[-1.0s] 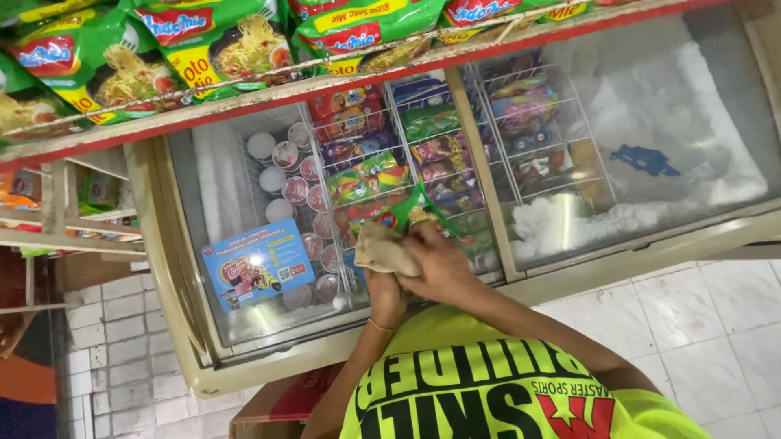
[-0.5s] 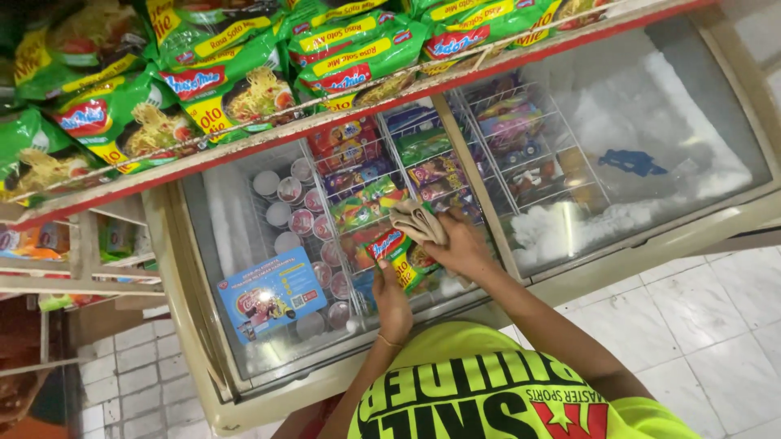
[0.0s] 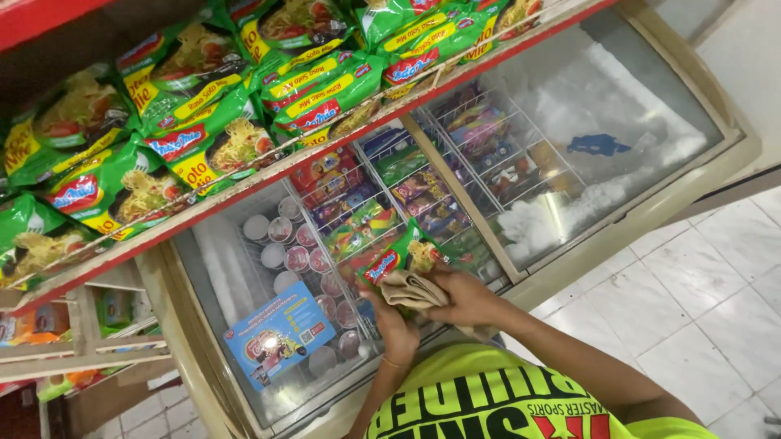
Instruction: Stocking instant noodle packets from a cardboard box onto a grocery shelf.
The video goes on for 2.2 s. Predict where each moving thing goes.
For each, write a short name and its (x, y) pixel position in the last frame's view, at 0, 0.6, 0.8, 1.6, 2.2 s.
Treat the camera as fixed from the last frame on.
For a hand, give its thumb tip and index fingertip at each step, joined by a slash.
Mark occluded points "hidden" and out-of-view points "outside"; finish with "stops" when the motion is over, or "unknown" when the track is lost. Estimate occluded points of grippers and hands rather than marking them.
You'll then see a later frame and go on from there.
green instant noodle packet: (404, 261) (396, 268) (396, 254) (539, 63) outside
beige cloth: (412, 290) (447, 217) (486, 155) (683, 33) (683, 33)
left hand: (359, 289)/(378, 272) (384, 287)/(384, 283) (387, 280)/(383, 272) (519, 86)/(479, 82) outside
right hand: (426, 317)/(419, 281) (454, 242)/(456, 221) (468, 206)/(477, 163) (591, 68)/(586, 18) outside

